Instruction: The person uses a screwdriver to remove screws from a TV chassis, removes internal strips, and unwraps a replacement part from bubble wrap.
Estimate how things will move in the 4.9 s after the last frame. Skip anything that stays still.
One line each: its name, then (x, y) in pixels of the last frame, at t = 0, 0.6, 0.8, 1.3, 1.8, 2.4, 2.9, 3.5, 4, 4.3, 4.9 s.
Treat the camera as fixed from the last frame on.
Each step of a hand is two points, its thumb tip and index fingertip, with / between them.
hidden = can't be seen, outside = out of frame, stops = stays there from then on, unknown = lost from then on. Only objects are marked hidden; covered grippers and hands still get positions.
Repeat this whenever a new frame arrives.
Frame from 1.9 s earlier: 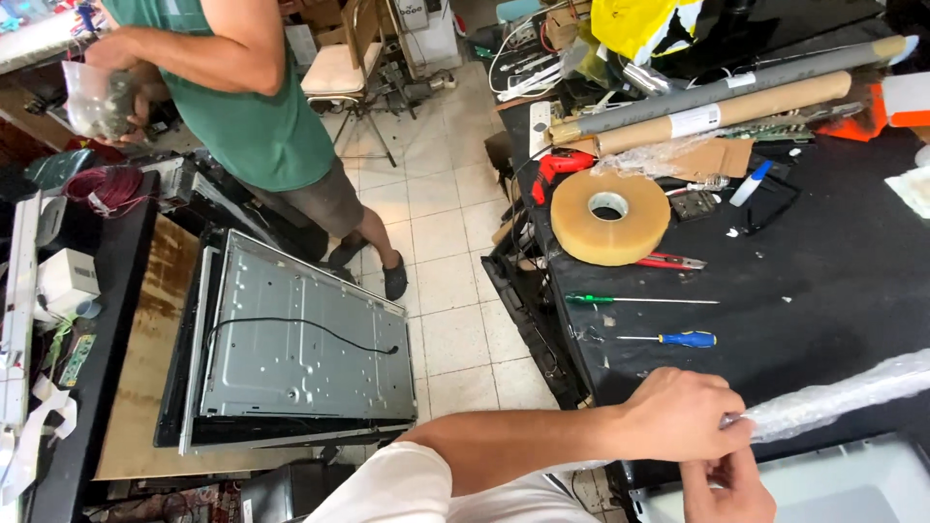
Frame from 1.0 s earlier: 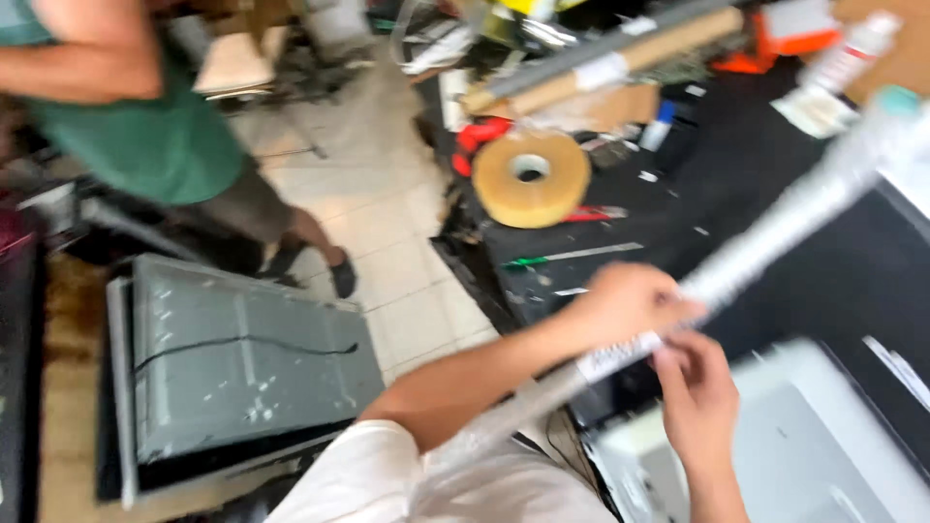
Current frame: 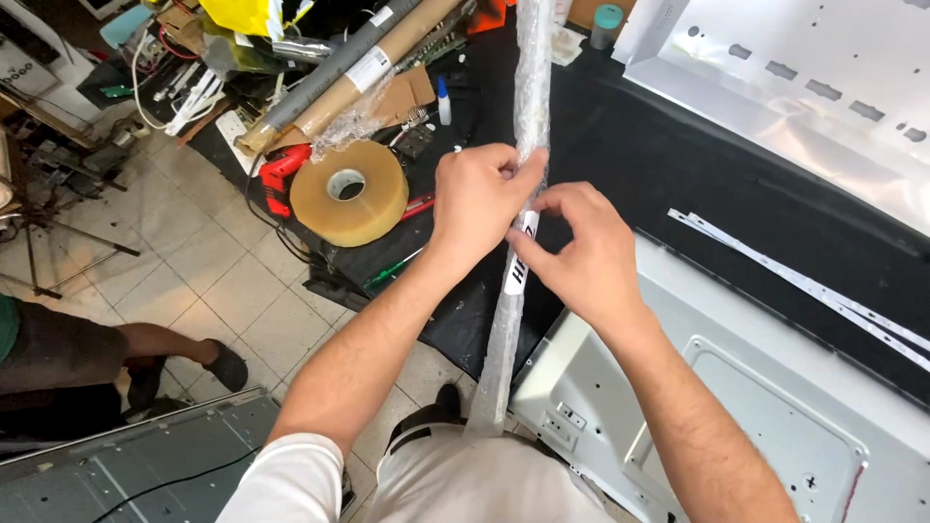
white replacement LED strips: (529, 182) (542, 166) (529, 160) (542, 168) (552, 121) (434, 70) (512, 140) (523, 200) (494, 188) (513, 198) (513, 225)
bubble wrap with label: (529, 182) (542, 166) (529, 160) (542, 168) (552, 121) (434, 70) (512, 140) (523, 200) (494, 188) (513, 198) (513, 225)
left hand: (542, 153)/(509, 197) (547, 138)/(530, 176) (534, 124)/(530, 154) (556, 165)/(541, 169) (566, 129)/(519, 142) (461, 47)/(446, 48) (535, 103)/(513, 114) (554, 159)/(544, 176) (508, 124)/(511, 153) (531, 153)/(536, 170) (528, 180)/(535, 196)
right hand: (516, 229)/(536, 208) (540, 206)/(548, 189) (543, 191)/(555, 163) (541, 198)/(555, 192) (535, 193)/(554, 176) (510, 300)/(535, 300) (493, 212)/(528, 186) (512, 232)/(532, 234) (500, 268)/(516, 272) (505, 255)/(512, 243) (502, 283)/(517, 267)

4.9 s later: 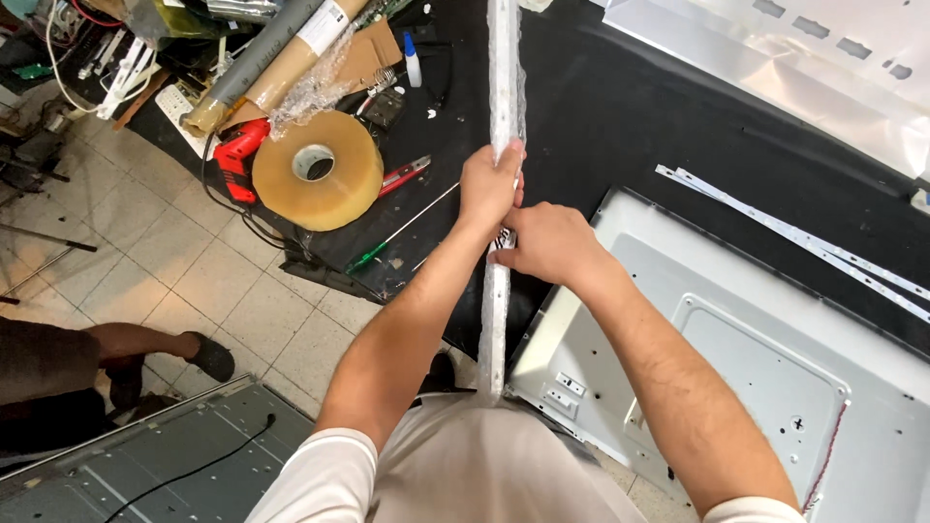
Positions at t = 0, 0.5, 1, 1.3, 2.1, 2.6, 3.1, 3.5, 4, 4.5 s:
white replacement LED strips: (503, 196) (506, 201) (522, 220) (535, 211) (558, 193) (555, 219) (554, 215) (553, 271) (564, 310) (535, 276)
bubble wrap with label: (503, 196) (506, 208) (524, 228) (535, 226) (558, 193) (554, 226) (558, 222) (555, 278) (561, 310) (532, 276)
left hand: (515, 145)/(523, 162) (518, 152)/(527, 178) (539, 152)/(543, 182) (554, 148)/(559, 181) (592, 160)/(572, 183) (572, 211)/(560, 226) (559, 197)/(528, 171) (574, 292)/(539, 275) (560, 311)/(532, 318) (552, 227)/(529, 208)
right hand: (495, 260)/(509, 241) (499, 282)/(516, 267) (519, 282)/(525, 283) (523, 290)/(538, 282) (558, 249)/(562, 256) (552, 285)/(547, 294) (570, 264)/(565, 265) (558, 274)/(551, 276) (634, 278)/(618, 315) (551, 276)/(577, 299)

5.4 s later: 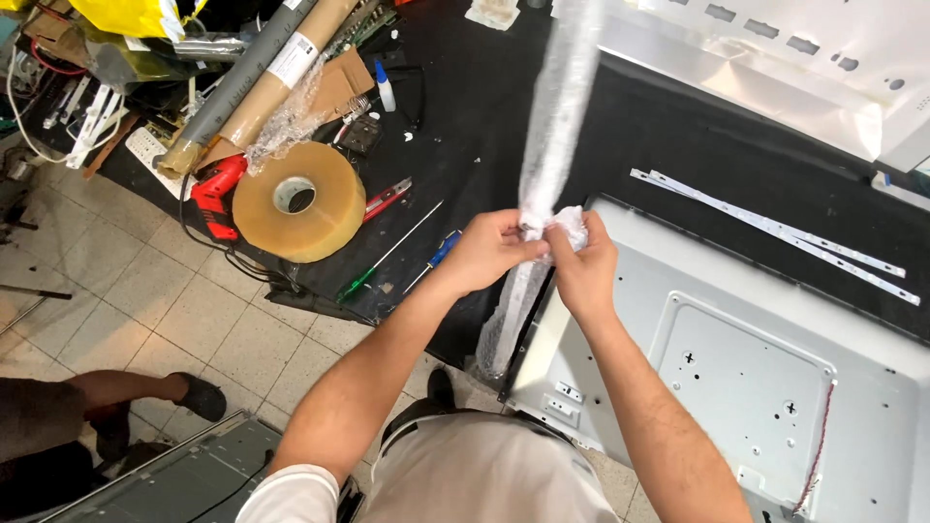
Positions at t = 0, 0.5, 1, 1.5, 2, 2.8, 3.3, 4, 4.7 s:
white replacement LED strips: (536, 211) (528, 217) (524, 245) (524, 244) (517, 268) (508, 272) (495, 274) (497, 246) (483, 248)
bubble wrap with label: (536, 211) (522, 217) (530, 246) (527, 244) (524, 269) (519, 268) (510, 263) (530, 219) (509, 225)
left hand: (548, 250)/(541, 224) (528, 253)/(524, 242) (527, 260)/(525, 237) (521, 263)/(518, 246) (507, 293)/(509, 275) (495, 301)/(492, 290) (506, 279)/(488, 249) (494, 254)/(487, 251) (494, 249)/(482, 247)
right hand: (552, 232)/(558, 236) (534, 228)/(524, 211) (556, 210)/(553, 205) (532, 232)/(554, 218) (571, 197)/(578, 207) (542, 224)/(559, 219) (519, 263)/(523, 231) (558, 219)/(559, 222) (502, 257)/(508, 236)

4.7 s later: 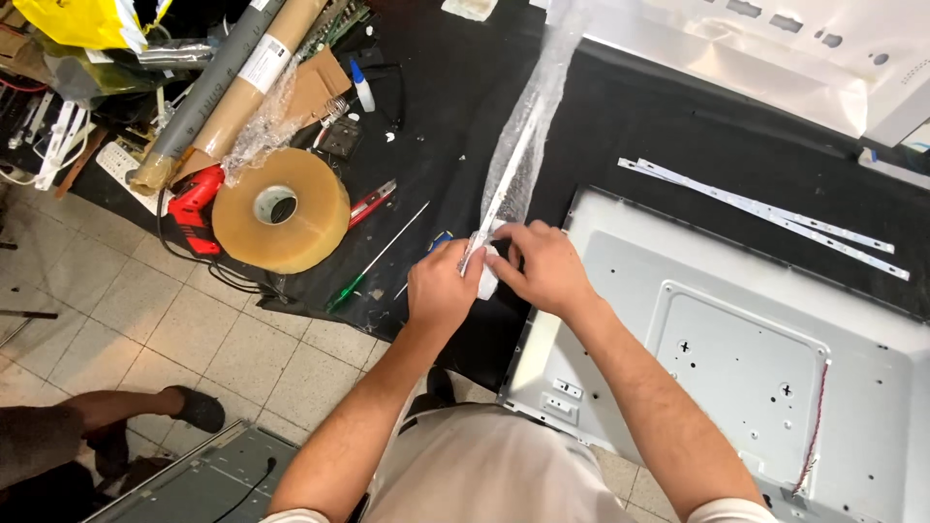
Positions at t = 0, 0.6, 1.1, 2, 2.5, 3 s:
white replacement LED strips: (472, 250) (476, 257) (446, 271) (486, 301) (467, 281) (664, 146)
bubble wrap with label: (497, 225) (498, 228) (503, 218) (539, 254) (496, 267) (497, 254)
left hand: (484, 250)/(472, 249) (486, 260)/(477, 259) (460, 263)/(451, 266) (478, 324)/(463, 341) (473, 300)/(460, 301) (472, 290)/(461, 293)
right hand: (492, 258)/(497, 237) (494, 259)/(499, 250) (578, 233)/(563, 243) (614, 119)/(609, 98) (573, 150)/(565, 139) (858, 17)/(842, 16)

